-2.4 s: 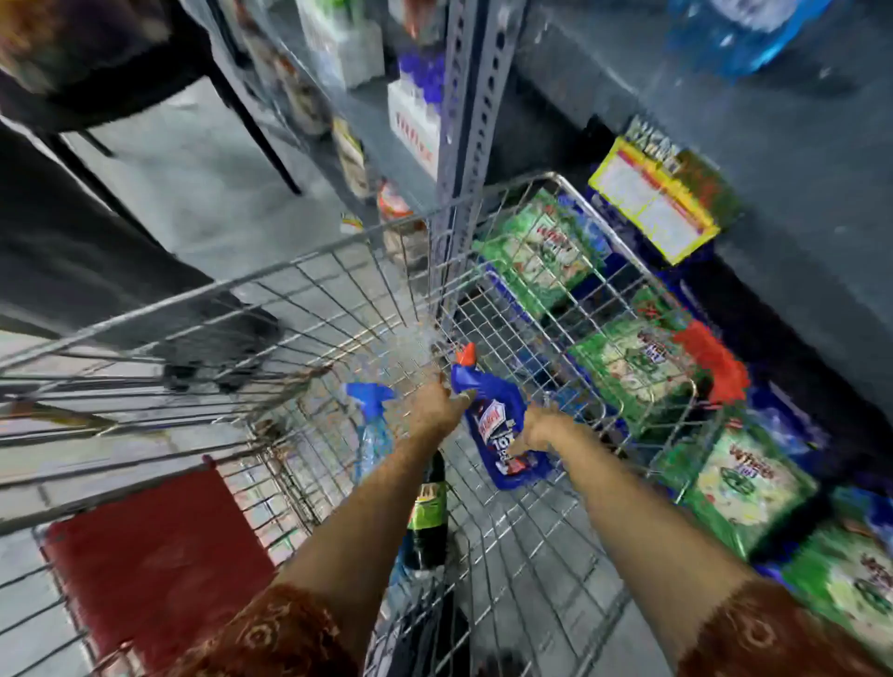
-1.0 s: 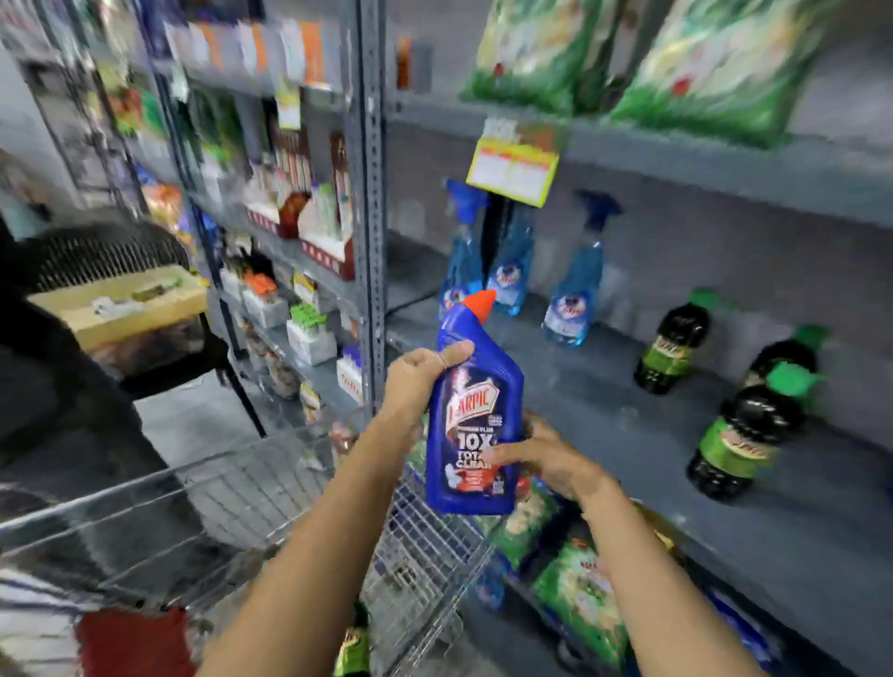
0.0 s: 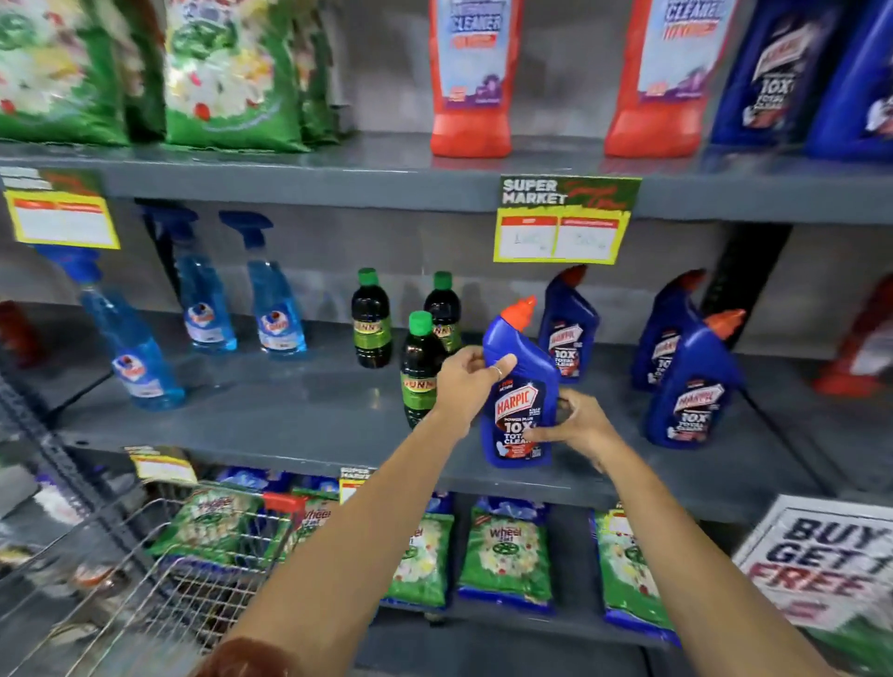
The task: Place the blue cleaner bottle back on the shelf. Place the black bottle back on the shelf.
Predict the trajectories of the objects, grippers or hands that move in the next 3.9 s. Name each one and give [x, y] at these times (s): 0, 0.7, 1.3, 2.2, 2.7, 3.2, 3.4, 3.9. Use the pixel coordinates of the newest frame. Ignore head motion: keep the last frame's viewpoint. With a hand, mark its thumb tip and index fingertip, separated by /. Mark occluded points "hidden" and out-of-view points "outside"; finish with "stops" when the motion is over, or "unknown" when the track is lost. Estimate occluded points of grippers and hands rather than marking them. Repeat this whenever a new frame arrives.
blue Harpic cleaner bottle: [519, 391] [562, 379] [541, 388] stops
black Sunny bottle with green cap: outside outside outside outside outside outside outside [75, 540]
left hand: [512, 362]/[502, 363] [539, 363]/[534, 352] [282, 450]/[290, 448] outside outside outside [89, 630]/[66, 641] [79, 430]/[66, 438]
right hand: [527, 443]/[530, 404] [558, 420]/[586, 387] [381, 449]/[385, 444] outside outside outside outside [82, 594]/[95, 544]

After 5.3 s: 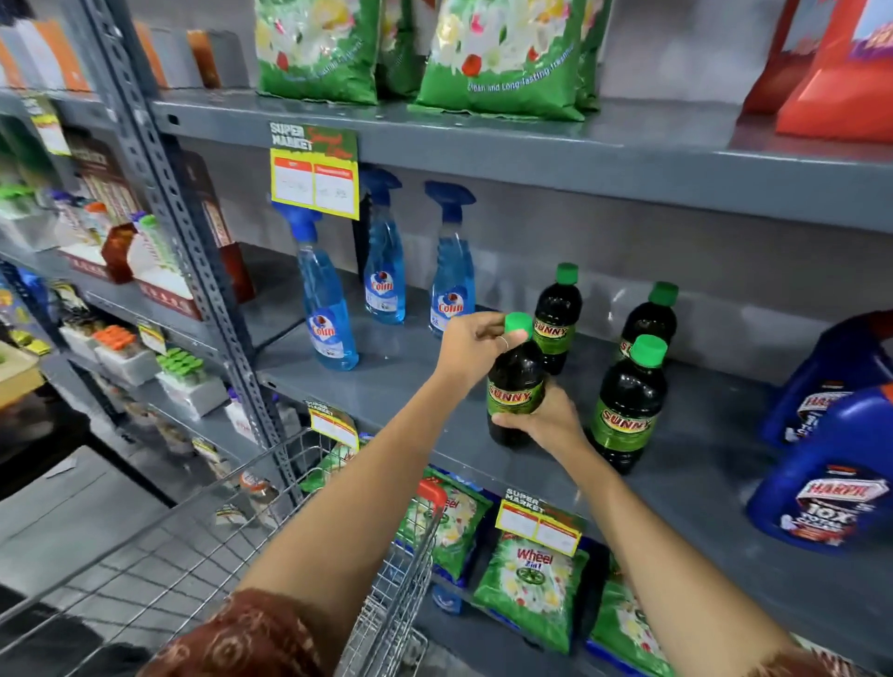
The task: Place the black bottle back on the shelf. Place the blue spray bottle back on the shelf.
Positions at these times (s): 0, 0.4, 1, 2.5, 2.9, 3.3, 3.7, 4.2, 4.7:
blue Colin spray bottle: outside outside outside outside outside [245, 615] [305, 520] [381, 463] [392, 377]
left hand: [518, 339]/[511, 320] [532, 335]/[523, 321] [356, 462]/[352, 461] outside [211, 664]/outside [232, 571]/[239, 602] [299, 466]/[292, 501] [384, 399]/[332, 453] [396, 347]/[380, 374]
right hand: [492, 418]/[519, 379] [503, 417]/[535, 387] [432, 486]/[437, 484] outside outside outside/[270, 647] [341, 597]/[337, 549] [404, 545]/[414, 486] [389, 449]/[414, 410]

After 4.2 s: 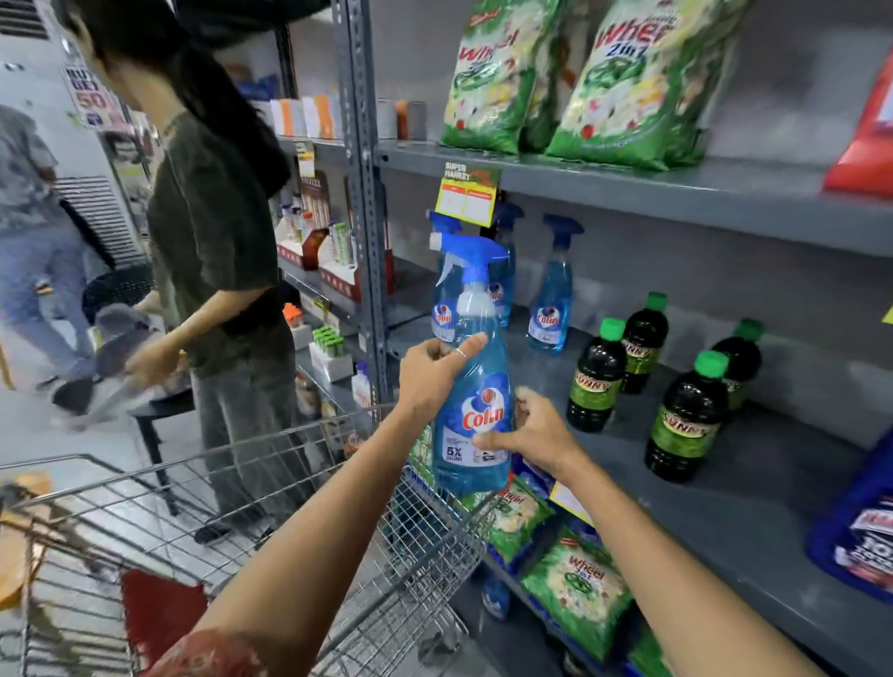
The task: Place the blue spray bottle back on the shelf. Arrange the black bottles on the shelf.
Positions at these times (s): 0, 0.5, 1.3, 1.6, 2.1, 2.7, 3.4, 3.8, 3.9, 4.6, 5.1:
blue Colin spray bottle: [473, 380] [487, 337] [506, 309] [509, 315] [508, 313] [505, 315] stops
left hand: [483, 340]/[444, 366] [496, 323]/[481, 343] [507, 311]/[503, 314] [462, 321]/[459, 319] [468, 341]/[441, 319] [460, 338]/[434, 314] [469, 350]/[450, 342] [534, 370]/[522, 361] [557, 384]/[544, 371] [606, 424]/[587, 396] [609, 424]/[588, 395]
right hand: [476, 447]/[491, 410] [476, 398]/[500, 376] [493, 360]/[527, 349] [490, 377]/[520, 367] [494, 374]/[511, 370] [491, 372]/[510, 369] [524, 389]/[532, 381] [600, 412]/[604, 409] [626, 422]/[631, 423] [651, 446]/[700, 436] [655, 452]/[709, 436]

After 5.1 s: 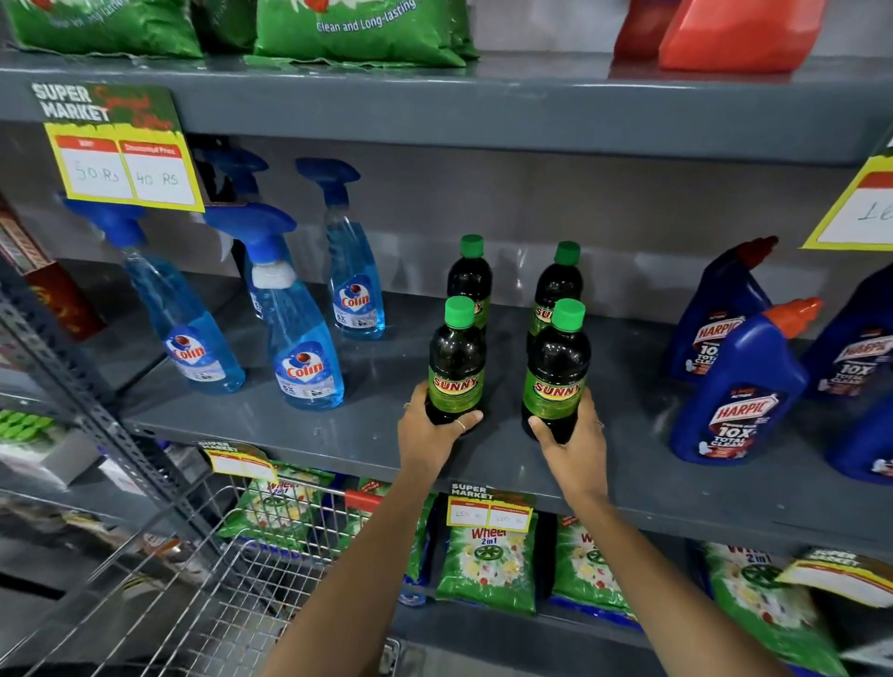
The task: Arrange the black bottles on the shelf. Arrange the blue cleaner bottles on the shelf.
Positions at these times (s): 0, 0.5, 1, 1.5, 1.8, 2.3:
blue Harpic cleaner bottle: [739, 391] [739, 391] [739, 391] [740, 383] [720, 376] [742, 380]
blue Harpic cleaner bottle: [868, 440] [868, 440] [868, 440] outside outside outside
left hand: [480, 412]/[443, 383] [467, 401]/[421, 372] [624, 427]/[619, 397] [783, 443]/[699, 386] [781, 436]/[672, 388] [800, 445]/[695, 389]
right hand: [532, 420]/[572, 379] [594, 415]/[614, 392] [803, 439]/[803, 425] [877, 448]/outside [846, 453]/outside [846, 454]/outside

